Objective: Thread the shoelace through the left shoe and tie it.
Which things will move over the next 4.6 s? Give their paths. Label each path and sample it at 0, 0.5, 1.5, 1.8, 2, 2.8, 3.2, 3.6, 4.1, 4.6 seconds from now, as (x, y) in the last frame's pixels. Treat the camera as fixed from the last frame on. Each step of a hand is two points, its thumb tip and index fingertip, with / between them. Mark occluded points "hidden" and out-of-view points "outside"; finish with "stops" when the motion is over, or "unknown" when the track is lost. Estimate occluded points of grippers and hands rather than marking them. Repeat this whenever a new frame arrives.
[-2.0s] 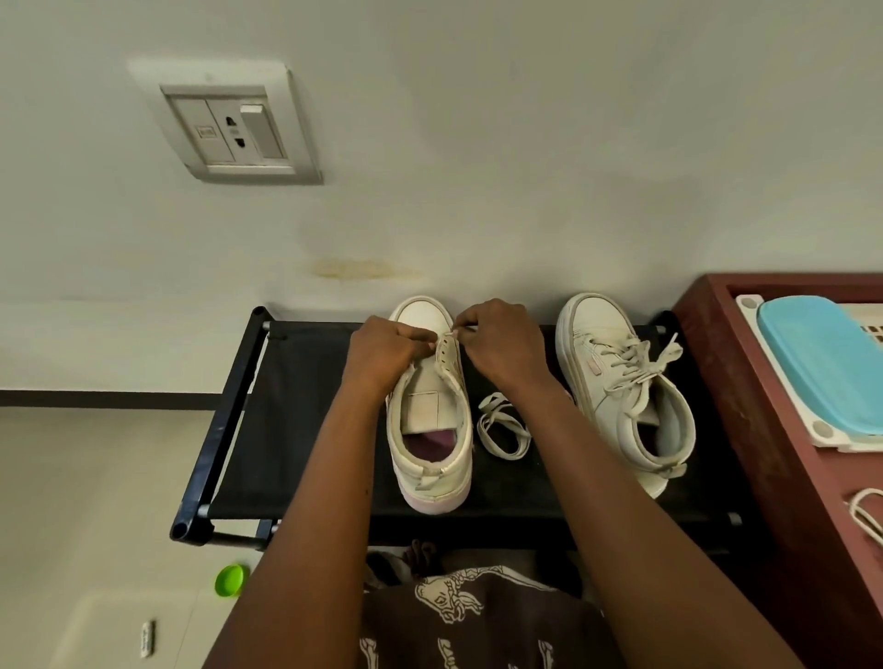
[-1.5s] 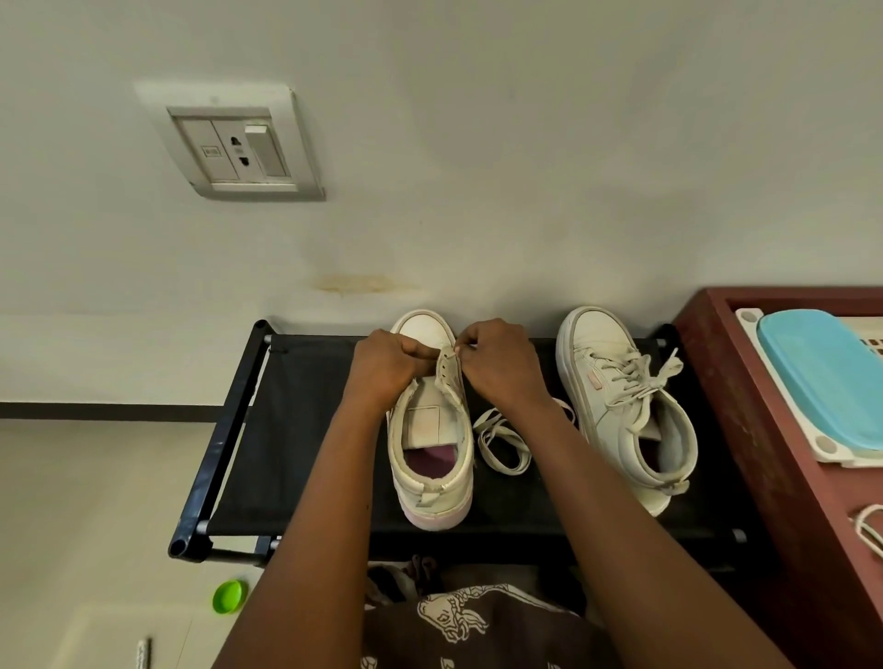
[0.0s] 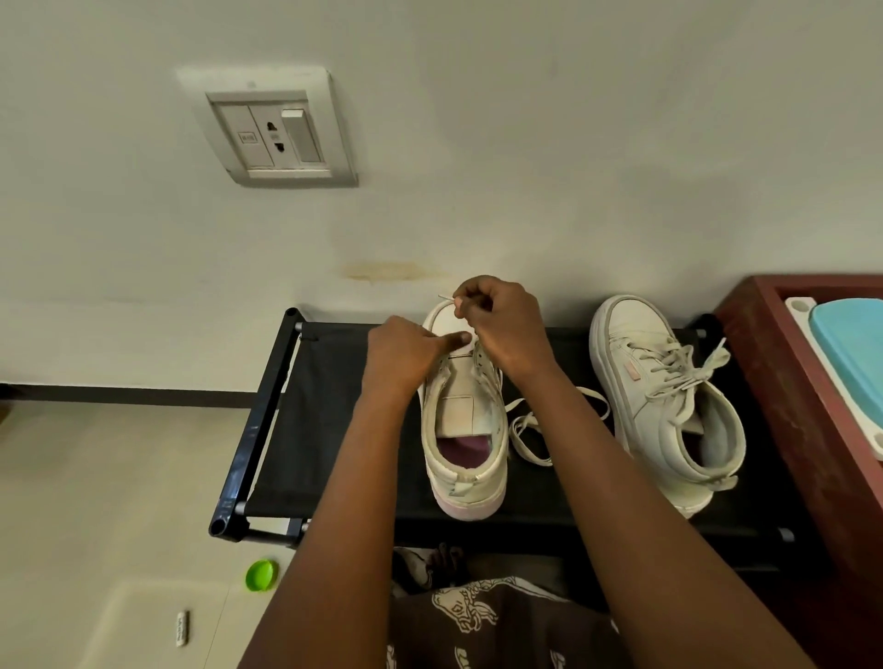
white shoelace: (526, 430) (522, 434) (521, 434) (526, 425) (526, 427) (536, 430) (447, 349) (448, 347) (456, 353) (458, 351)
left hand: (468, 333)/(443, 349) (425, 350)/(409, 365) (419, 349)/(434, 359) (386, 333)/(399, 326) (373, 327)/(380, 318) (428, 348)/(426, 347) (327, 321)/(335, 317) (290, 311)/(278, 292) (417, 344)/(425, 349) (404, 323)/(405, 322)
right hand: (460, 299)/(451, 300) (454, 334)/(444, 337) (447, 343)/(445, 354) (497, 338)/(456, 332) (498, 340)/(460, 330) (502, 332)/(469, 325) (500, 338)/(468, 331) (505, 329)/(481, 326) (478, 351)/(486, 348) (528, 308)/(524, 315)

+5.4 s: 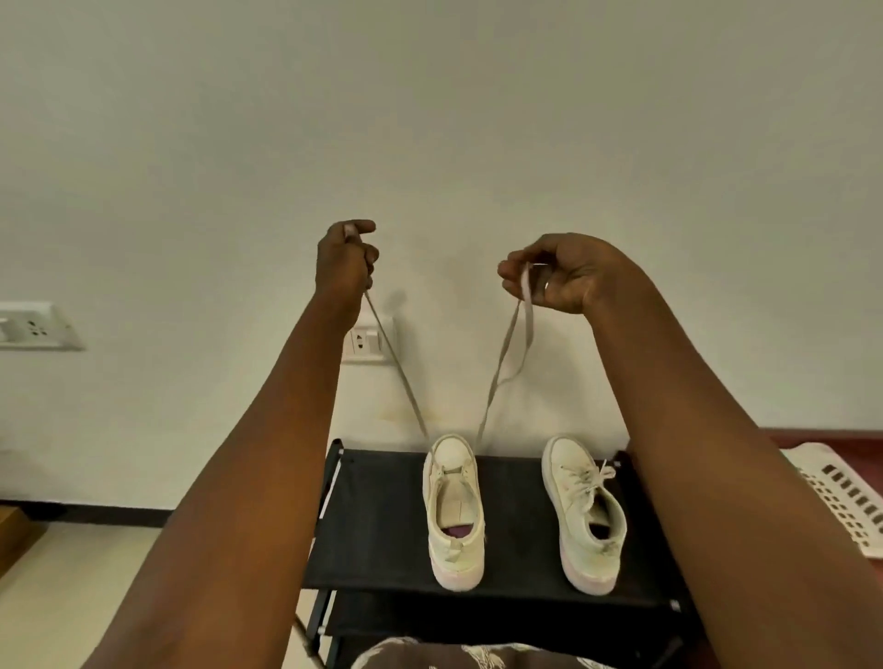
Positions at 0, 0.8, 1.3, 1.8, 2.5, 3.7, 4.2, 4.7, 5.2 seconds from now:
white shoelace: (499, 366) (475, 324) (484, 464) (456, 469) (431, 468) (452, 467) (452, 469) (479, 476) (468, 320)
white sneaker with purple insole: (454, 512) (454, 512) (454, 512) (454, 504) (449, 492) (430, 470) stops
left hand: (345, 229)/(375, 231) (405, 237)/(429, 234) (428, 430)/(430, 428) (429, 463)/(425, 474) (398, 464)/(401, 475) (436, 467)/(428, 474) (424, 467)/(422, 478) (401, 424)/(409, 427) (391, 183)/(399, 173)
right hand: (524, 261)/(512, 258) (516, 186)/(499, 179) (496, 393)/(482, 388) (463, 469)/(471, 476) (460, 469)/(476, 479) (477, 454)/(476, 462) (471, 467)/(480, 473) (487, 429)/(487, 421) (479, 195)/(475, 195)

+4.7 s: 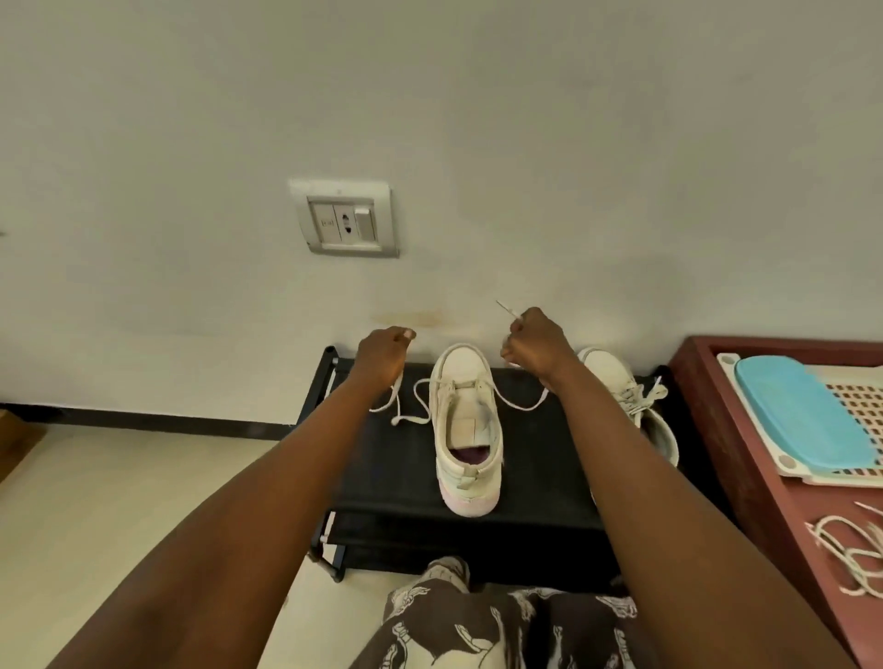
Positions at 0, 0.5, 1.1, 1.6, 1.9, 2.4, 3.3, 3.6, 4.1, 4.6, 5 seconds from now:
white shoelace: (497, 393) (506, 159) (505, 131) (496, 125) (488, 124) (487, 125) (490, 123) (490, 122) (506, 204) (494, 368) (458, 382)
left hand: (403, 331)/(412, 334) outside outside outside outside outside outside outside outside (398, 275)/(400, 275) (439, 356)/(434, 367)
right hand: (510, 338)/(510, 328) outside outside outside outside outside outside outside outside (517, 297)/(502, 288) (467, 372)/(460, 365)

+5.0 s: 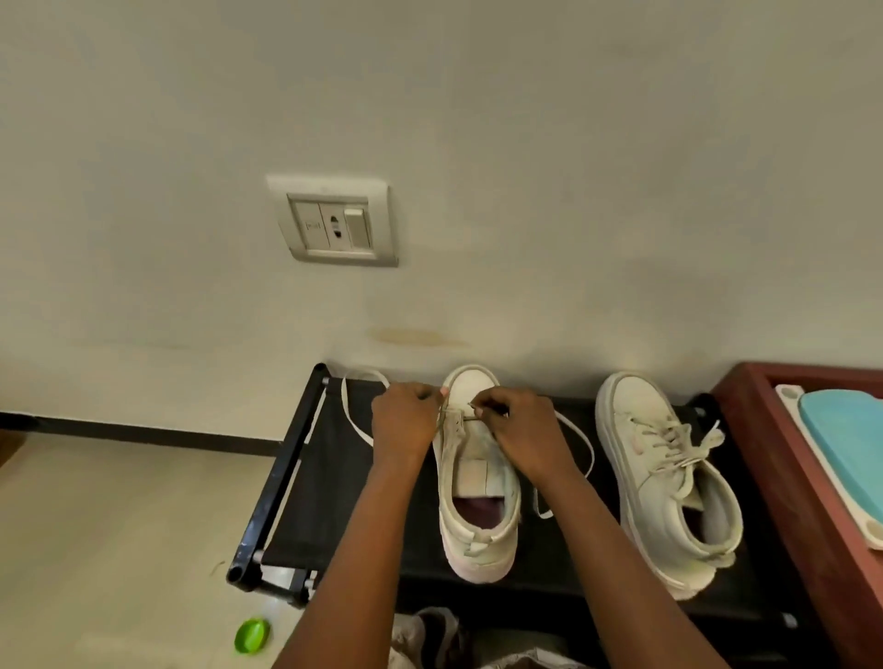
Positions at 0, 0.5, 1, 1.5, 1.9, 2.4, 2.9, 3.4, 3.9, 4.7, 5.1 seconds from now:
white shoelace: (466, 417) (473, 410) (462, 415) (455, 415) (469, 417) (454, 416) (448, 416) (450, 416) (450, 417) (445, 416) (418, 408)
white sneaker with purple insole: (476, 475) (506, 461) (502, 433) (494, 441) (499, 433) (495, 434) (484, 437) (495, 442) (492, 471) (498, 480) (499, 462)
left hand: (444, 385)/(438, 397) (480, 423)/(449, 437) (447, 405)/(442, 396) (422, 411)/(416, 418) (458, 426)/(442, 429) (434, 424)/(437, 423) (433, 424)/(436, 424) (442, 417)/(445, 418) (420, 404)/(432, 405) (443, 413)/(429, 378) (383, 385)/(395, 394)
right hand: (477, 406)/(468, 396) (483, 406)/(473, 397) (478, 409)/(466, 405) (477, 410)/(466, 404) (480, 414)/(478, 395) (464, 413)/(467, 392) (460, 409)/(463, 392) (457, 413)/(463, 395) (477, 426)/(478, 425) (497, 422)/(498, 445) (495, 426)/(496, 441)

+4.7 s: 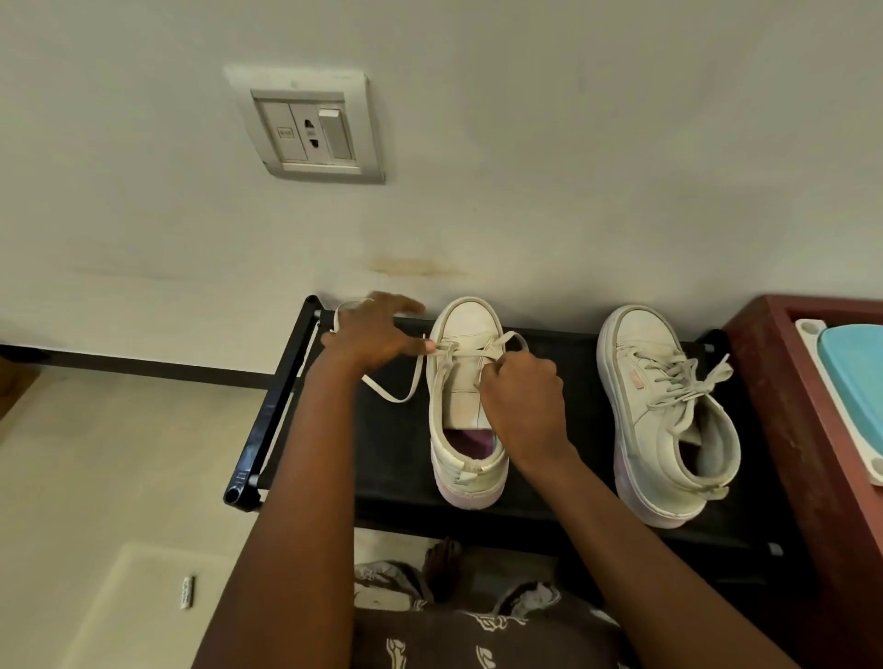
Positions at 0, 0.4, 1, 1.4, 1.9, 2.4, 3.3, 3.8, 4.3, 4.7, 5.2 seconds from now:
white shoelace: (439, 349) (410, 340) (414, 378) (407, 345) (411, 378) (448, 348) (449, 350) (452, 348) (450, 350) (448, 348) (456, 350)
left hand: (436, 346)/(422, 310) (373, 316)/(386, 325) (438, 366)/(445, 351) (386, 334)/(394, 357) (444, 356)/(450, 350) (443, 346)/(436, 373) (443, 362)/(447, 349) (444, 361)/(448, 356) (446, 354)/(443, 361) (431, 348)/(430, 364) (446, 349)/(445, 360)
right hand: (492, 355)/(492, 378) (490, 359)/(491, 374) (490, 360)/(492, 374) (487, 362)/(494, 366) (484, 339)/(474, 320) (471, 341)/(470, 361) (464, 340)/(456, 342) (468, 333)/(465, 343) (508, 317)/(483, 313) (514, 333)/(485, 328) (484, 348)/(474, 338)

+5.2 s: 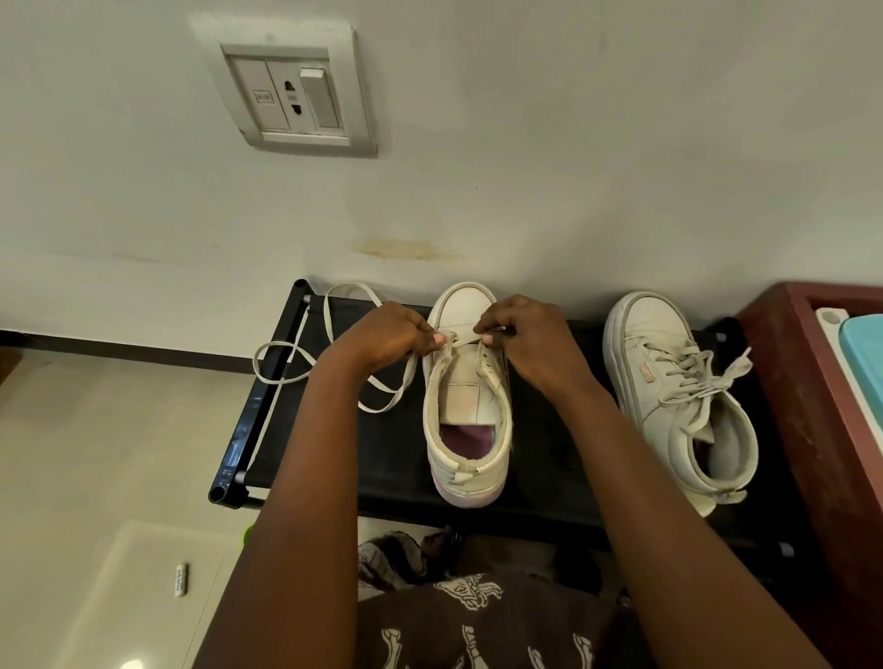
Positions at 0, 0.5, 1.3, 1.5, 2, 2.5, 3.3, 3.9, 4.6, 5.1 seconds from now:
white shoelace: (455, 339) (458, 340) (444, 343) (440, 344) (416, 364) (427, 326) (396, 290) (406, 299) (366, 254) (408, 354)
left hand: (444, 339)/(443, 350) (440, 337)/(441, 350) (431, 323)/(434, 329) (437, 321)/(434, 334) (408, 283)/(405, 297) (419, 322)/(426, 308) (384, 305)/(398, 304) (445, 200)/(466, 218) (342, 251)/(361, 261) (452, 273)/(464, 261)
right hand: (484, 337)/(474, 326) (493, 333)/(479, 327) (495, 336)/(476, 331) (501, 335)/(480, 329) (435, 316)/(436, 301) (430, 268)/(423, 273) (569, 71)/(572, 72) (457, 133)/(475, 129) (554, 182)/(556, 178) (456, 285)/(467, 278)

